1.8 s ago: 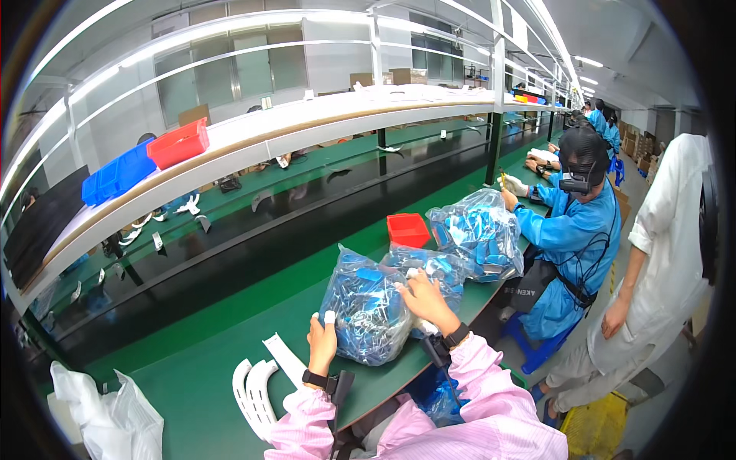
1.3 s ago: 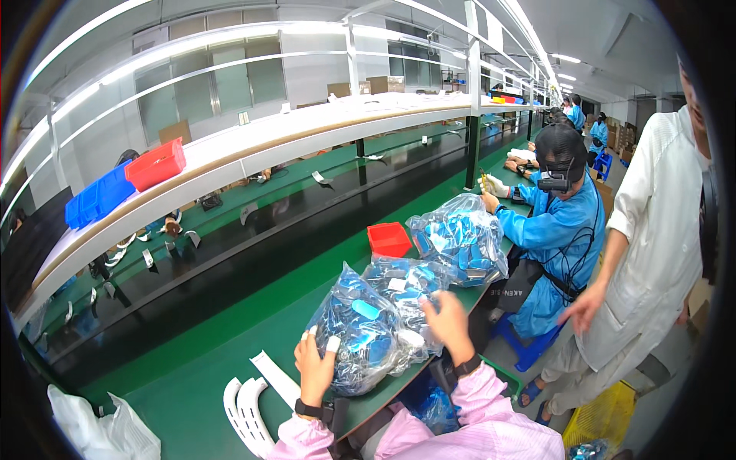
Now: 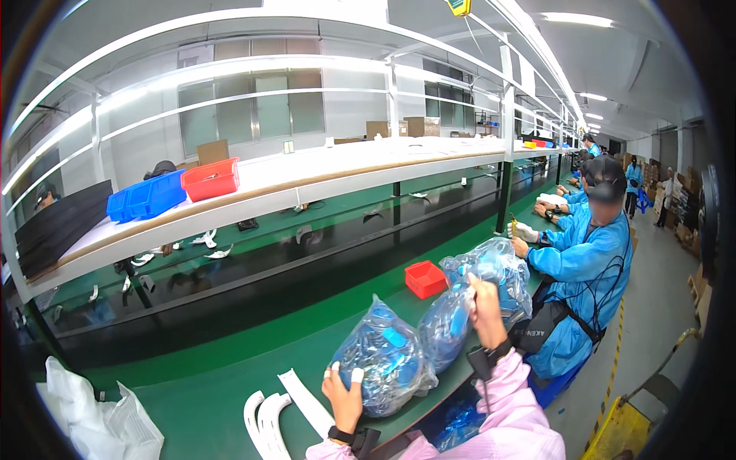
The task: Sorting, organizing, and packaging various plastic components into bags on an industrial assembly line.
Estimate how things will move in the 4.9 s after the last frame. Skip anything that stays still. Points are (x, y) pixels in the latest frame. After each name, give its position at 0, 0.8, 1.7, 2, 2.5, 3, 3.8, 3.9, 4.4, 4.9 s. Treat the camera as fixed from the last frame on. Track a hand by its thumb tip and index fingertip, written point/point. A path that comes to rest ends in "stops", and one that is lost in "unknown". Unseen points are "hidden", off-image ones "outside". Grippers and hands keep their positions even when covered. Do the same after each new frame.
clear bag of blue parts: (446, 327) (349, 153) (334, 139) (321, 147) (320, 151) stops
clear bag of blue parts: (497, 279) (497, 279) (497, 279) (497, 279) (497, 279) (479, 283) (483, 291) (483, 292) (478, 287) (418, 340)
left hand: (359, 373)/(336, 365) (376, 380)/(349, 367) (375, 380)/(351, 368) (372, 379)/(347, 367) (373, 383)/(347, 371) (369, 381)/(345, 369) (367, 382)/(344, 370) (365, 382)/(344, 370) (390, 371)/(375, 354) (414, 352)/(419, 331)
right hand: (472, 274)/(471, 296) (378, 131)/(368, 152) (312, 163)/(329, 137) (298, 149)/(304, 122) (303, 182)/(317, 168) (495, 261)/(519, 254) (499, 280)/(503, 297) (500, 280)/(502, 297) (493, 261)/(495, 277) (438, 384)/(448, 370)

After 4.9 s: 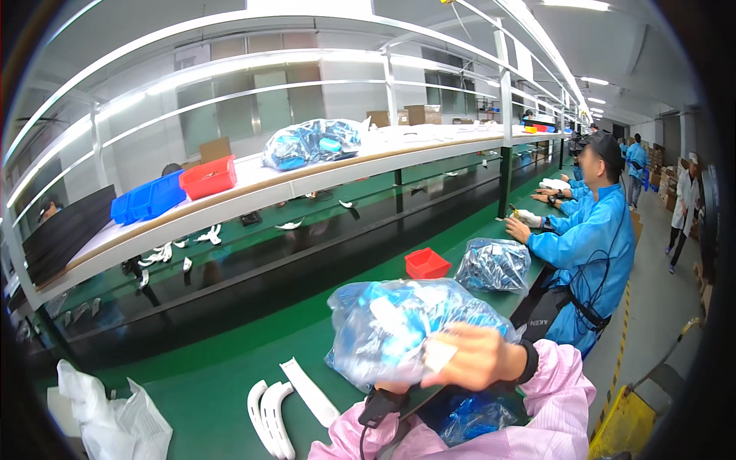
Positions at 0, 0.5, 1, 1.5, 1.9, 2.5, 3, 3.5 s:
clear bag of blue parts: (408, 329) (350, 355) (369, 342) (303, 99) (313, 113) (314, 112) (317, 115) (312, 120)
left hand: (408, 340)/(414, 319) (352, 359)/(348, 341) (321, 368)/(322, 356) (298, 398)/(305, 386) (320, 426)/(303, 393) (318, 422)/(303, 395) (319, 420)/(306, 393) (324, 411)/(321, 393)
right hand: (428, 373)/(437, 360) (467, 368)/(417, 351) (435, 371)/(420, 340) (361, 91)/(340, 88) (329, 103)/(329, 116) (337, 108)/(336, 115) (332, 114)/(346, 126) (234, 168)/(260, 135)

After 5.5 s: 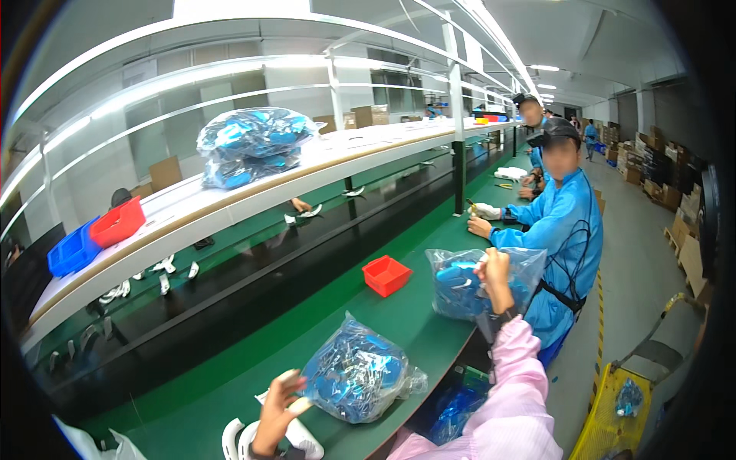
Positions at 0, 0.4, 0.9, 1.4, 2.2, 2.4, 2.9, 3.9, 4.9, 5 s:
clear bag of blue parts: (477, 283) (465, 314) (209, 186) (176, 153) (182, 173) stops
bunch of curved white plastic pieces: (238, 439) (238, 439) (238, 439) (238, 439) (238, 439) (238, 439) (250, 452) (256, 444) stops
long white plastic piece: (299, 435) (299, 435) (299, 435) (299, 435) (299, 435) (299, 435) (299, 435) (265, 438) hidden hidden
left hand: (307, 404)/(296, 375) (430, 408)/(390, 340) (255, 284)/(168, 239) (191, 206)/(150, 186) (192, 332)/(179, 297) (215, 424)/(186, 376) outside outside (373, 407)/(362, 392) (361, 408)/(351, 395)
right hand: (489, 250)/(483, 266) (499, 237)/(513, 269) (193, 75)/(186, 94) (165, 191)/(188, 135) (201, 209)/(205, 177) (275, 294)/(267, 260) (348, 390)/(348, 364) outside/(289, 455) (416, 383)/(420, 381) (413, 387)/(418, 384)

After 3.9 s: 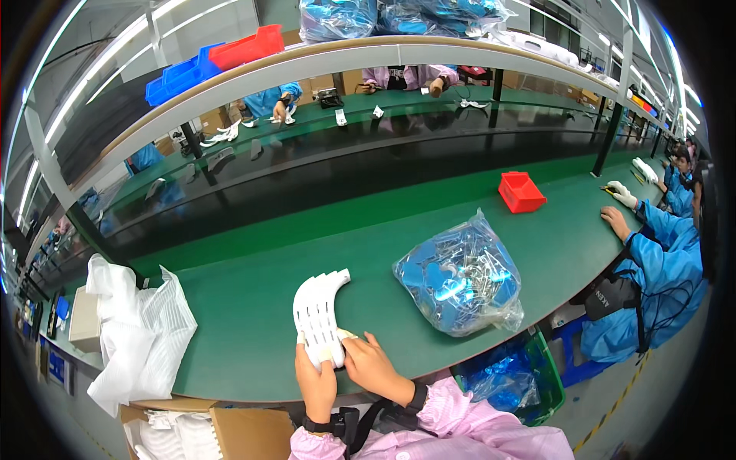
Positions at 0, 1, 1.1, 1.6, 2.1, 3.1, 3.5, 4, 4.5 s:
clear bag of blue parts: (460, 278) (462, 268) (461, 270) (459, 281) (458, 280) (469, 287) (451, 282) (455, 280) (448, 287)
left hand: (323, 360)/(304, 336) (459, 322)/(460, 301) (449, 317)/(448, 298) (438, 333)/(442, 321) (442, 337)/(449, 317) (458, 327)/(456, 305) (443, 320)/(434, 293) (437, 331)/(441, 301) (420, 329)/(425, 303)
right hand: (347, 354)/(345, 340) (503, 317)/(508, 317) (503, 319)/(508, 319) (489, 355)/(500, 338) (458, 343)/(471, 342) (555, 342)/(551, 339) (469, 287)/(474, 278) (469, 302)/(478, 291) (458, 337)/(458, 326)

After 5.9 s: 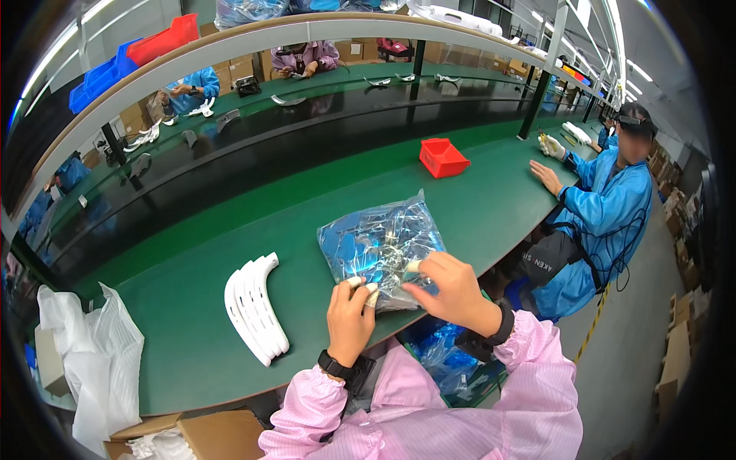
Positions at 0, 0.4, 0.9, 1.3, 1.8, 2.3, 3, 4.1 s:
left hand: (372, 298)/(372, 286) (395, 303)/(394, 297) (386, 307)/(391, 296) (387, 308)/(394, 295) (396, 306)/(393, 289) (396, 306)/(395, 291) (396, 301)/(389, 287) (395, 296)/(385, 287)
right hand: (408, 287)/(419, 275) (410, 301)/(422, 287) (404, 296)/(412, 287) (408, 292)/(411, 287) (409, 295)/(424, 281) (415, 277)/(426, 281) (396, 275)/(415, 272) (396, 259)/(406, 266)

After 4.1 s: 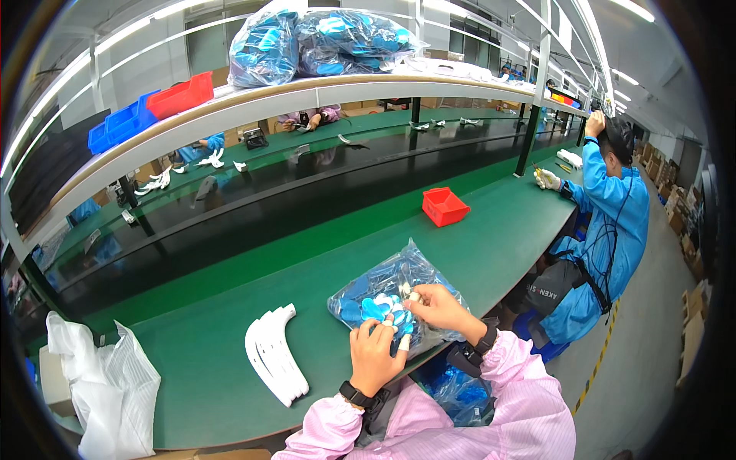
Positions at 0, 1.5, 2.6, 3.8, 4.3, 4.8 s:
clear bag of blue parts: (394, 297) (392, 296) (410, 300) (398, 296) stops
left hand: (404, 339)/(395, 331) (414, 330)/(398, 311) (407, 329)/(396, 310) (411, 338)/(411, 330) (412, 340)/(415, 327) (418, 345)/(422, 330)
right hand: (404, 306)/(413, 311) (409, 295)/(427, 302) (490, 372)/(482, 382) (427, 303)/(430, 296) (425, 324)/(437, 315) (438, 320)/(444, 314)

